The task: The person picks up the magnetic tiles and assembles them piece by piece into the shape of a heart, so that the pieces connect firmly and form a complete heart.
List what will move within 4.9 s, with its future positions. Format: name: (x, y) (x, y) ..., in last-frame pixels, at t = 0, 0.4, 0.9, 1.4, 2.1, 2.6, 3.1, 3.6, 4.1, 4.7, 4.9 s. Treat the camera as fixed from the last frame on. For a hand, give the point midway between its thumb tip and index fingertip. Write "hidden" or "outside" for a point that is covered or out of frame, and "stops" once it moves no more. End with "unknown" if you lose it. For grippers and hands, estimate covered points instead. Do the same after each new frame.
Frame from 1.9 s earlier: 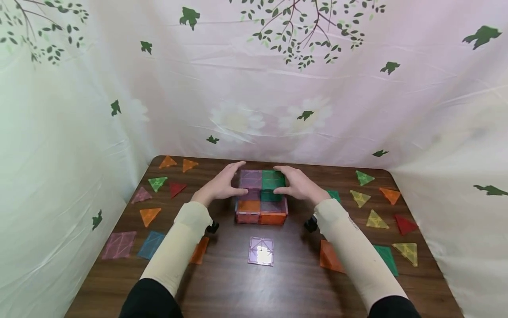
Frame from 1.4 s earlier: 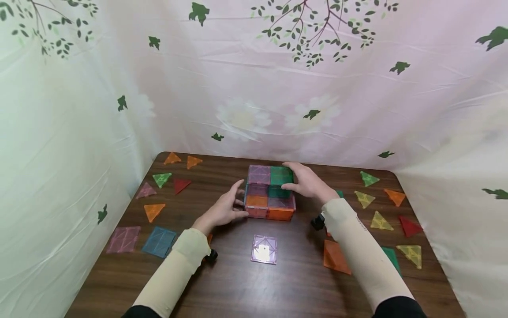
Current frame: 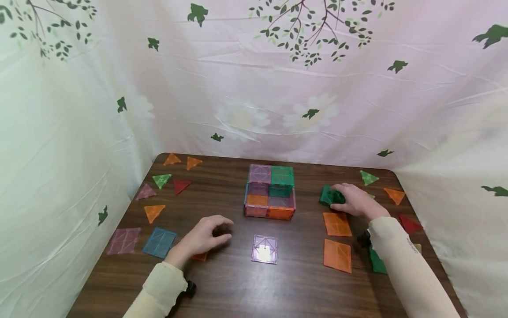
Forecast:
multicolored magnetic tile box: (270, 192) (270, 192) (270, 192) (270, 192) (270, 192) (270, 192) (270, 192) (270, 192) (270, 192) (267, 190) (258, 186)
green square tile: (332, 196) (315, 186) (285, 195) (282, 196) (282, 194) (281, 195) (281, 195) (281, 195) (281, 195) (278, 193) (268, 189)
purple square tile: (264, 249) (264, 249) (265, 254) (260, 225) (257, 194) (258, 193) (258, 194) (258, 194) (258, 194) (255, 192) (245, 187)
left hand: (235, 233) (263, 253) (271, 259) (265, 231) (262, 197) (256, 196) (253, 197) (254, 202) (254, 200) (249, 199) (239, 195)
right hand: (335, 199) (319, 193) (288, 200) (286, 201) (290, 204) (295, 202) (295, 202) (295, 202) (295, 202) (290, 197) (280, 192)

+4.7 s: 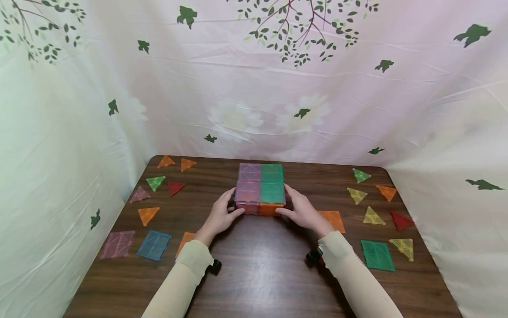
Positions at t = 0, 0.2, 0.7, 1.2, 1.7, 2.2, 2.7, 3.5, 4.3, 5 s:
multicolored magnetic tile box: (260, 189) (251, 186) (234, 175) (229, 174) stops
green square tile: (271, 193) (262, 188) (245, 178) (239, 178) stops
purple square tile: (248, 192) (239, 187) (222, 177) (217, 177) stops
red triangle tile: (175, 188) (175, 188) (175, 188) (175, 188) (175, 188) (176, 188) (178, 188) (172, 192) (237, 211) (258, 214)
yellow triangle tile: (356, 195) (356, 195) (356, 195) (356, 195) (355, 195) (354, 195) (355, 192) (321, 199) (281, 217) (272, 219)
left hand: (243, 198) (234, 195) (218, 186) (210, 191) (198, 205) (181, 192) (179, 191) (179, 193) (242, 215) (265, 217)
right hand: (283, 196) (273, 191) (257, 181) (260, 190) (339, 192) (357, 198) (359, 196) (328, 204) (289, 223) (279, 225)

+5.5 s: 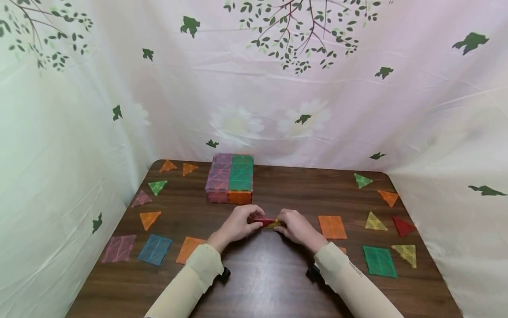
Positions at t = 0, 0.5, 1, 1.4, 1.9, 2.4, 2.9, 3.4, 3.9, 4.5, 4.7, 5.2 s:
red triangle tile: (265, 222) (271, 215) (268, 219) (261, 225) (261, 224) (261, 225) (262, 225) (261, 225) (281, 207) (290, 177) stops
yellow triangle tile: (275, 224) (279, 222) (278, 223) (271, 227) (272, 227) (272, 228) (272, 227) (272, 227) (289, 216) (289, 189) stops
orange triangle tile: (148, 219) (148, 219) (148, 219) (148, 219) (167, 214) (182, 210) (241, 223) (248, 224) (271, 203) (288, 171) stops
left hand: (267, 221) (244, 217) (217, 218) (230, 217) (159, 214) (184, 213) (249, 224) (257, 227) (258, 231) (260, 238) stops
right hand: (280, 231) (285, 230) (283, 232) (279, 235) (279, 235) (279, 235) (280, 234) (279, 235) (296, 223) (293, 199) stops

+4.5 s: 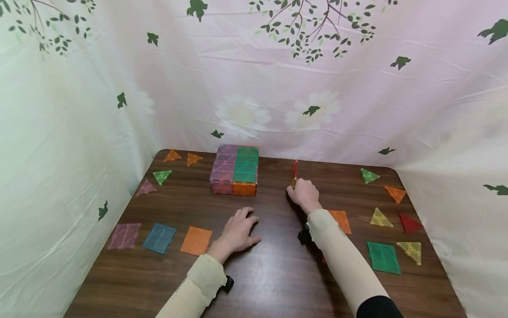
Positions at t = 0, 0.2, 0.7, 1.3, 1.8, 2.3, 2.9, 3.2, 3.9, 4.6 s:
purple triangle tile: (146, 188) (146, 188) (146, 188) (146, 188) hidden hidden (151, 191) (190, 194) (253, 220) (256, 217)
yellow triangle tile: (380, 218) (380, 218) (380, 218) (380, 218) (380, 218) (378, 216) (379, 213) (369, 214) (321, 206) (271, 215)
left hand: (264, 231) (264, 230) (264, 230) (239, 218) (157, 189) (154, 193) (153, 193) (192, 197) (258, 226) (266, 222)
right hand: (298, 192) (298, 191) (296, 193) (325, 199) (377, 212) (379, 218) (382, 216) (380, 220) (328, 212) (278, 219)

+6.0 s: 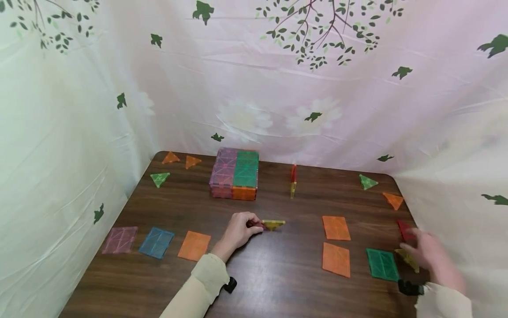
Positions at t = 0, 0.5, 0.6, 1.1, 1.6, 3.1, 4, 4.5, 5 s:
purple triangle tile: (257, 225) (257, 225) (257, 225) (258, 224) (257, 225) (258, 226) (303, 179) (309, 173) (305, 175)
yellow triangle tile: (273, 224) (273, 224) (273, 224) (273, 224) (273, 224) (274, 226) (315, 186) (313, 177) (308, 176)
yellow triangle tile: (407, 257) (413, 254) (413, 255) (418, 254) (370, 224) (286, 228) (325, 194) (316, 185) (309, 185)

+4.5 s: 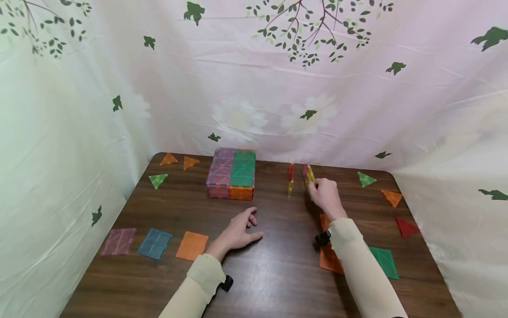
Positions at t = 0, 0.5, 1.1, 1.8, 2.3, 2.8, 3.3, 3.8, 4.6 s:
red triangle tile: (406, 228) (406, 228) (406, 228) (402, 224) (400, 222) (403, 225) (373, 210) (316, 220) (304, 228)
light green triangle tile: (158, 180) (158, 180) (158, 180) (158, 180) (158, 180) (158, 180) (162, 184) (159, 192) (185, 196)
left hand: (263, 222) (263, 224) (265, 226) (264, 228) (220, 209) (163, 180) (159, 187) (159, 192) (190, 200)
right hand: (316, 188) (308, 188) (309, 192) (399, 213) (408, 224) (409, 229) (371, 211) (326, 222) (314, 234)

